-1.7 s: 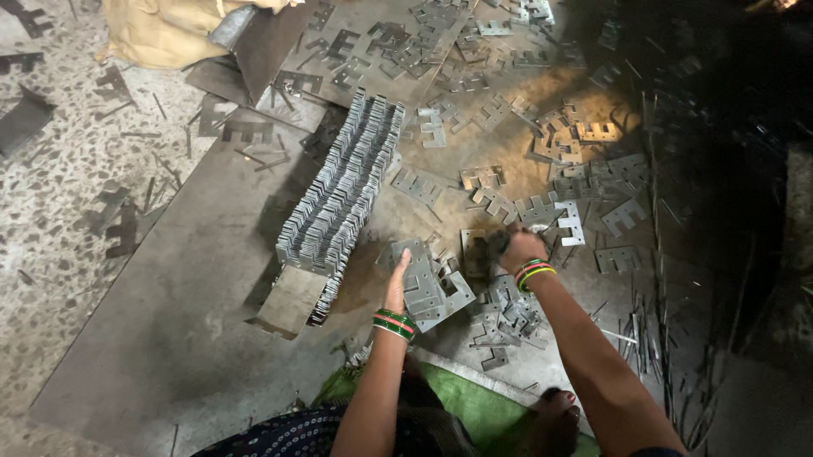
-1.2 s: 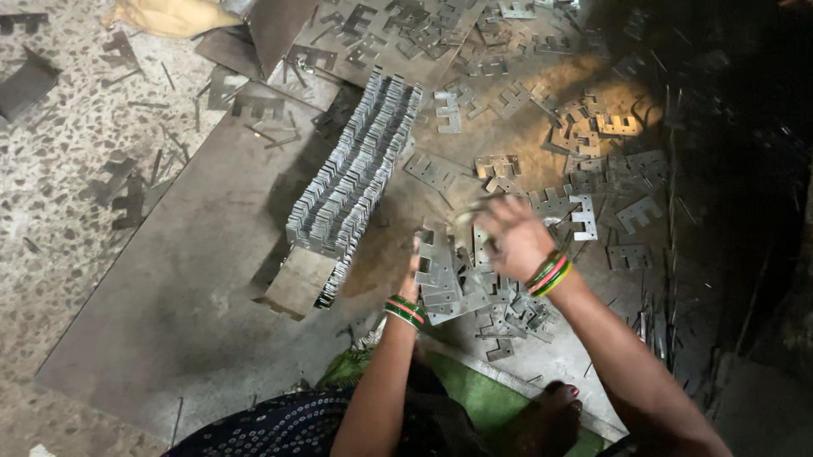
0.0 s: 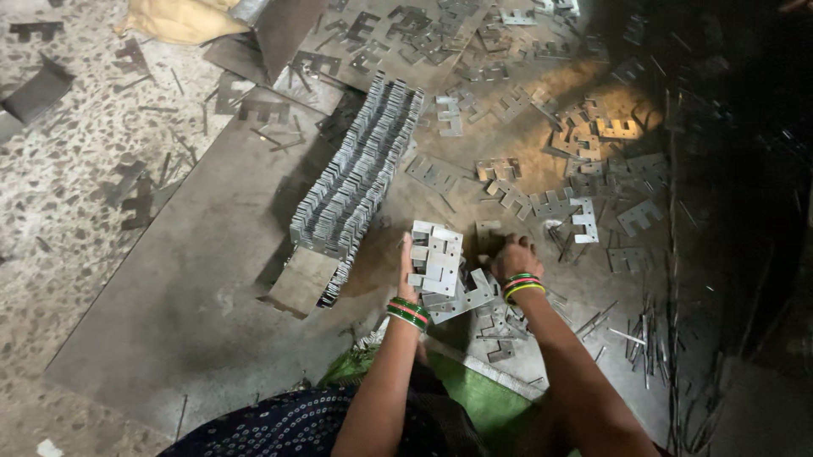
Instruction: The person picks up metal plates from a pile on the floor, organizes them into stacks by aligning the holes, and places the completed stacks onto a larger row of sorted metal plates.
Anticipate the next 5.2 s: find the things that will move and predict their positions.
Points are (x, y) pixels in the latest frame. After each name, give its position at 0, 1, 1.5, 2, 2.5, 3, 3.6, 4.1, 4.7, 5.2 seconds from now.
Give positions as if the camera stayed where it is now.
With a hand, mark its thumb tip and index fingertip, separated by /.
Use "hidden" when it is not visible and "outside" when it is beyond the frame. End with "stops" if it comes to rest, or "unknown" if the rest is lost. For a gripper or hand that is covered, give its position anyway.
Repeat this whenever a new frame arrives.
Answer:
stack of E-shaped metal plates: (440, 267) (434, 267) (433, 266) (460, 292) (441, 295) (419, 292) (404, 288) (413, 295) (423, 294) (423, 295)
left hand: (405, 237)/(429, 235) (407, 234)/(435, 231) (430, 248)/(439, 234) (460, 312)/(456, 264) (445, 328)/(437, 274) (387, 350)/(388, 326) (363, 343)/(361, 330) (388, 243)/(404, 233) (435, 281)/(423, 271) (410, 270)/(414, 257)
right hand: (485, 260)/(508, 240) (482, 279)/(486, 260) (462, 264)/(470, 242) (446, 313)/(483, 268) (443, 318)/(455, 274) (435, 321)/(446, 278) (421, 317)/(432, 275) (432, 321)/(441, 284) (426, 322)/(448, 274) (425, 320)/(446, 278)

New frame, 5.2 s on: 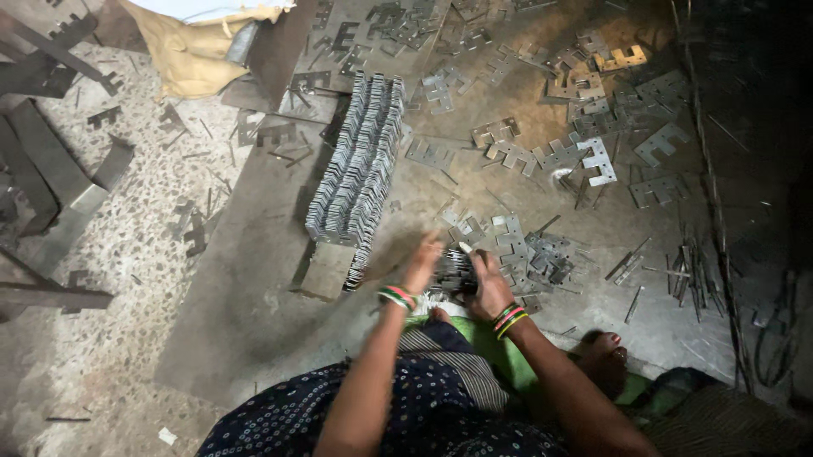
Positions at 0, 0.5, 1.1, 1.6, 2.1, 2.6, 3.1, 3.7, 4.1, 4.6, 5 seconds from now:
stack of E-shaped metal plates: (455, 270) (452, 272) (458, 269) (459, 269) (459, 274) (459, 273) (465, 273) (403, 262) (323, 257) (329, 253) (329, 253)
left hand: (437, 249)/(441, 236) (424, 238)/(427, 236) (427, 238)/(434, 232) (430, 236)/(434, 239) (425, 238)/(446, 229) (419, 238)/(447, 232) (455, 274)/(436, 244) (381, 270)/(374, 223) (312, 252)/(288, 226) (321, 237)/(303, 202) (458, 246)/(454, 236)
right hand: (460, 294)/(470, 249) (459, 296)/(468, 254) (460, 298)/(485, 244) (466, 300)/(486, 251) (454, 301)/(484, 248) (460, 307)/(485, 247) (476, 301)/(479, 254) (411, 288)/(412, 242) (327, 286)/(320, 239) (441, 251)/(438, 228) (543, 262)/(554, 240)

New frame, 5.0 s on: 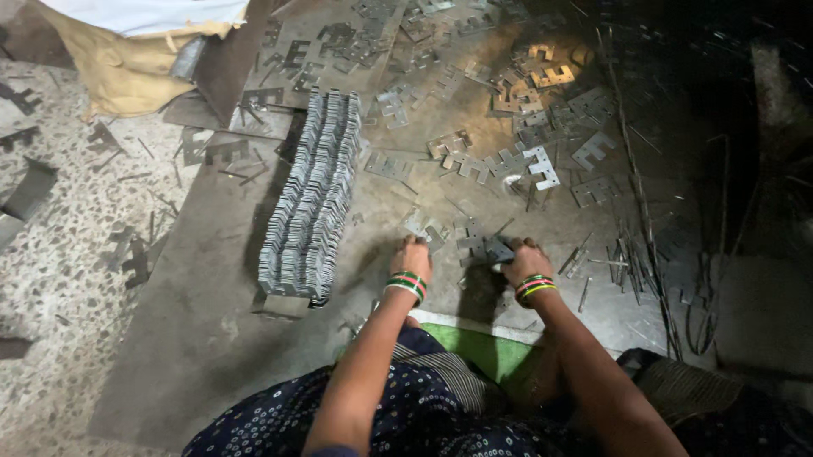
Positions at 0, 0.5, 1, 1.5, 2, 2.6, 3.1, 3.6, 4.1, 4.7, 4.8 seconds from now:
stack of E-shaped metal plates: (418, 228) (416, 236) (428, 245) (396, 243) (396, 250) (446, 245) stops
left hand: (422, 256)/(418, 246) (427, 264)/(410, 245) (421, 234)/(425, 233) (384, 227)/(391, 228) (398, 243)/(394, 236) (430, 230)/(445, 233) (444, 234)/(461, 237) (431, 226)/(457, 234) (437, 229)/(456, 234) (422, 224)/(453, 224) (422, 223)/(456, 226)
right hand: (503, 266)/(511, 245) (515, 249)/(510, 241) (471, 238)/(481, 230) (444, 228)/(446, 219) (446, 253)/(447, 242) (510, 250)/(533, 231) (512, 250)/(533, 238) (511, 254)/(527, 230) (530, 238)/(541, 221) (518, 257)/(535, 247) (526, 258)/(542, 245)

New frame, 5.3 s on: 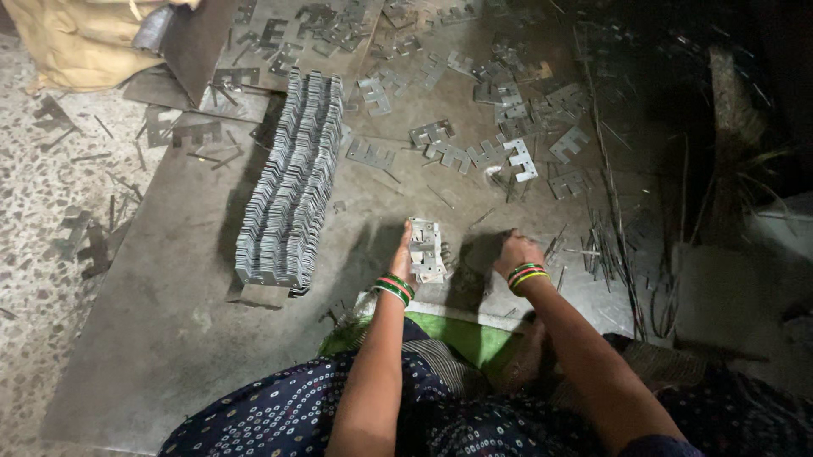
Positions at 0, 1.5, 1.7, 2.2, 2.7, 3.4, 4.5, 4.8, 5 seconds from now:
stack of E-shaped metal plates: (427, 251) (399, 231) (404, 238) (410, 246) (425, 237) (397, 218) (397, 227) (407, 224) (411, 226)
left hand: (406, 224)/(435, 231) (377, 217)/(402, 216) (382, 226)/(409, 226) (395, 229)/(423, 234) (404, 221)/(436, 226) (362, 204)/(401, 195) (364, 204)/(402, 203) (368, 202)/(412, 202) (375, 203)/(417, 205)
right hand: (503, 257)/(514, 239) (501, 169)/(522, 146) (515, 137)/(544, 118) (539, 104)/(567, 96) (486, 146)/(501, 113) (465, 236)/(463, 208) (451, 189)/(462, 184) (475, 207)/(485, 202) (471, 235)/(485, 227)

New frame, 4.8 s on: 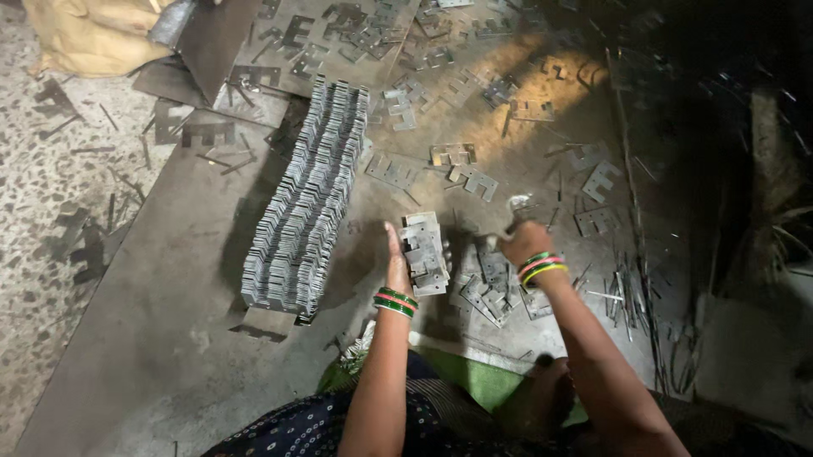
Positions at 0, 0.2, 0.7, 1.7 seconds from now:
stack of E-shaped metal plates: (423, 254) (428, 256) (441, 270) (450, 277)
left hand: (386, 227)/(429, 232) (393, 229)/(435, 235) (418, 235)/(454, 249) (436, 250)/(460, 257)
right hand: (492, 242)/(502, 237) (485, 268)/(499, 261) (515, 266)/(494, 250) (539, 272)/(517, 255)

